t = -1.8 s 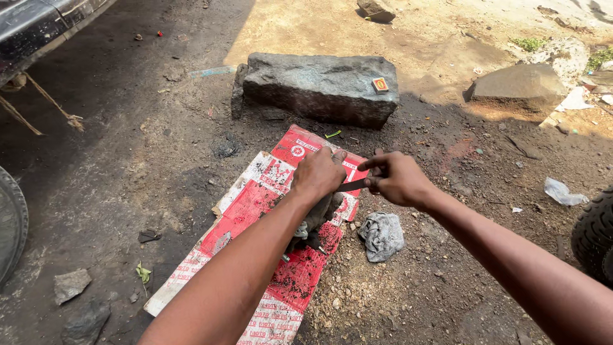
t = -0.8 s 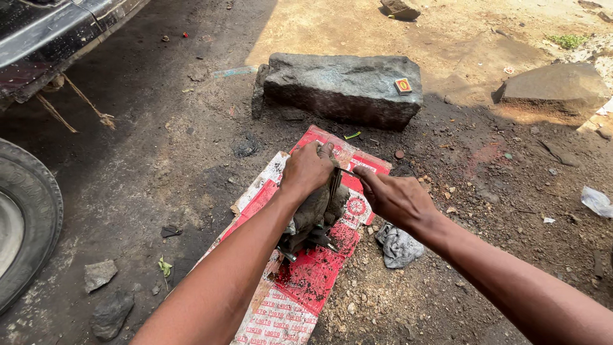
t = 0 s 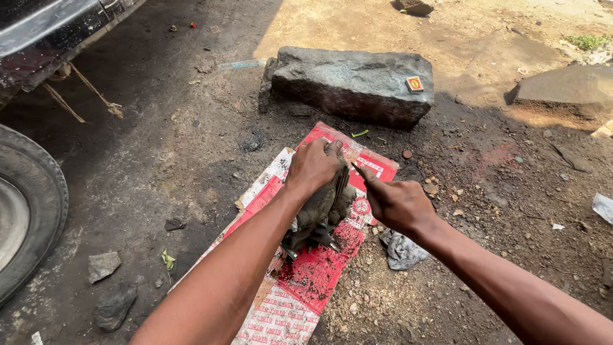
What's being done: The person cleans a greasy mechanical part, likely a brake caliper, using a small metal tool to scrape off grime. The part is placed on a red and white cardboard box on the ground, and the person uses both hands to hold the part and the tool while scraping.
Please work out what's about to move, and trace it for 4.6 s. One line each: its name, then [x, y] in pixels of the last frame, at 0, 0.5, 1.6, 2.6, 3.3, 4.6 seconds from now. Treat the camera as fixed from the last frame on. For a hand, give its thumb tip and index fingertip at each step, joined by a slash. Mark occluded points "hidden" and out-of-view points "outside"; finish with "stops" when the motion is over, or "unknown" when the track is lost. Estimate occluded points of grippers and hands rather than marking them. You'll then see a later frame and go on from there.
greasy finned metal engine part: [320, 209] [317, 209] [316, 209] [308, 208] stops
thin flat metal scraper blade: [356, 168] [348, 169] [341, 174] [332, 183] [333, 181] [329, 179]
left hand: [339, 142]/[326, 152] [340, 141]/[326, 151] [329, 141]/[322, 154] [320, 137]/[311, 146] [312, 136]/[306, 147] [314, 131]/[306, 142]
right hand: [371, 190]/[361, 166] [359, 190]/[354, 167] [348, 197]/[343, 173] [343, 203]/[336, 193] [339, 197]/[334, 179] [338, 195]/[330, 178]

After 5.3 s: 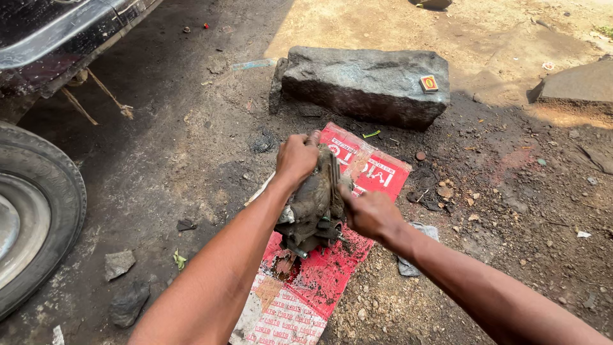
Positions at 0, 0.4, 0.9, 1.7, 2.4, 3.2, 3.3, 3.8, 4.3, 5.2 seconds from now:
greasy finned metal engine part: [312, 203] [315, 204] [315, 203] [314, 205] [318, 206] [320, 208] [322, 207] [324, 203] [326, 201] [329, 215]
thin flat metal scraper blade: [337, 185] [342, 196] [346, 174] [344, 174] [352, 188] [358, 196] [360, 193] [358, 190] [357, 196] [333, 239]
left hand: [316, 136]/[319, 152] [318, 131]/[316, 149] [321, 135]/[318, 150] [321, 137]/[316, 155] [336, 140]/[315, 144] [339, 144]/[320, 148] [339, 143]/[320, 145] [344, 142]/[323, 143] [349, 139]/[330, 140] [362, 162]/[343, 160]
right hand: [345, 202]/[338, 191] [357, 208]/[349, 200] [353, 188]/[344, 174] [360, 190]/[352, 180] [359, 196]/[370, 201] [364, 204]/[376, 213] [366, 203]/[377, 211] [363, 203]/[375, 212] [362, 203]/[370, 218] [334, 242]/[336, 252]

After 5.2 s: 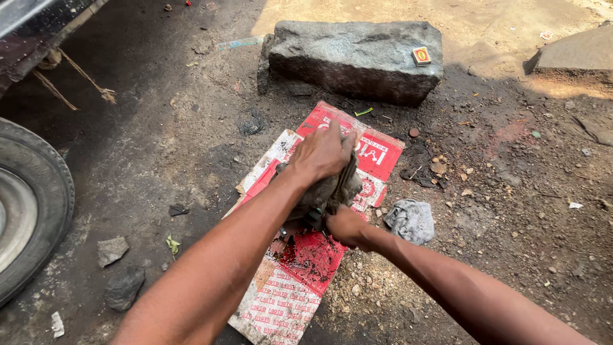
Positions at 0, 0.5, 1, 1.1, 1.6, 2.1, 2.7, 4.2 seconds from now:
greasy finned metal engine part: [322, 189] [312, 196] [309, 206] [309, 209] [308, 214] [295, 216] [298, 209] [294, 214]
thin flat metal scraper blade: [327, 214] [344, 199] [338, 204] [338, 207] [340, 209] [325, 236] hidden [318, 231]
left hand: [353, 134]/[334, 133] [331, 131]/[313, 131] [329, 141]/[312, 141] [330, 145]/[314, 142] [326, 151]/[308, 150] [308, 151]/[291, 153] [312, 148]/[295, 151] [304, 150]/[290, 150]
right hand: [328, 217]/[330, 226] [343, 203]/[354, 209] [338, 211]/[347, 226] [336, 214]/[348, 227] [340, 229]/[346, 222] [323, 239]/[329, 242] [326, 227]/[333, 231] [320, 237]/[323, 238]

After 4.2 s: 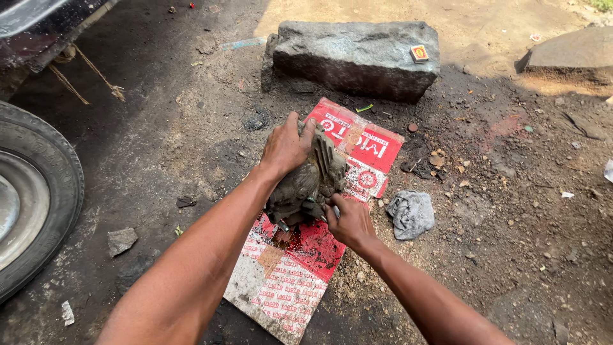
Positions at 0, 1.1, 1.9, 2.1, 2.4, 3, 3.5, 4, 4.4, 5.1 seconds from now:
right hand: [328, 207]/[330, 208] [340, 201]/[335, 205] [324, 203]/[324, 205] [326, 204]/[327, 204] [332, 207]/[333, 204] [328, 209]/[326, 205] [329, 203]/[329, 205] [332, 201]/[331, 195] [334, 205]/[343, 208] [333, 210]/[336, 204]

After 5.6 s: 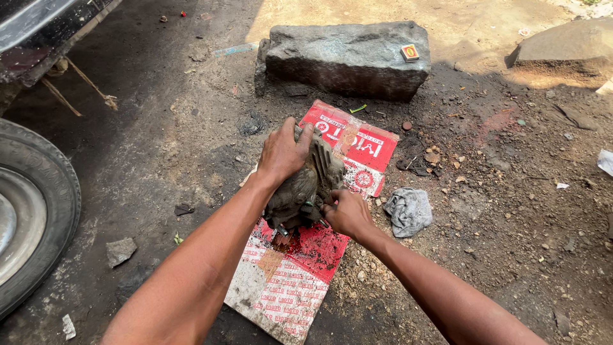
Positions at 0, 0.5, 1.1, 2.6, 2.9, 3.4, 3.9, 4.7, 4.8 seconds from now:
thin flat metal scraper blade: [326, 204] [324, 203] [324, 203] [331, 185] [331, 181] [341, 183] [340, 189] [338, 197] [332, 190]
right hand: [328, 208]/[327, 207] [329, 206]/[331, 211] [329, 207]/[327, 210] [333, 199]/[333, 191] [337, 190]/[333, 195] [342, 193]/[342, 195] [338, 191]/[337, 190] [338, 197]/[332, 197] [335, 200]/[332, 196]

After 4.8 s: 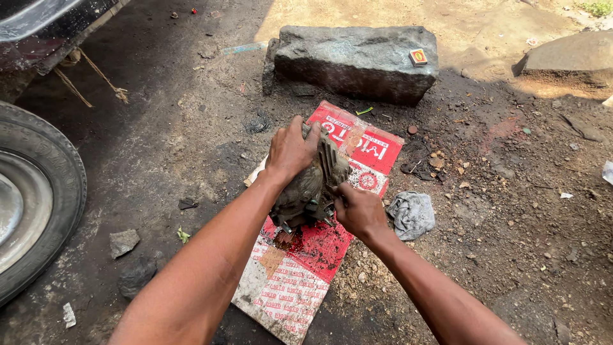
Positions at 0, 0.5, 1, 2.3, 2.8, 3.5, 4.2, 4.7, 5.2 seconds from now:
thin flat metal scraper blade: [336, 188] [332, 190] [342, 186] [334, 179] [335, 179] [343, 177] [341, 188] [348, 189] [344, 181]
left hand: [319, 124]/[303, 129] [321, 126]/[307, 133] [320, 125]/[304, 131] [320, 122]/[304, 126] [321, 122]/[307, 124] [331, 122]/[315, 127] [334, 121]/[319, 120] stops
right hand: [339, 199]/[335, 194] [337, 193]/[338, 197] [337, 186]/[341, 183] [336, 196]/[335, 198] [340, 191]/[341, 194] [353, 182]/[363, 187] [345, 196]/[351, 197] [347, 189]/[347, 186] [348, 188]/[358, 190]

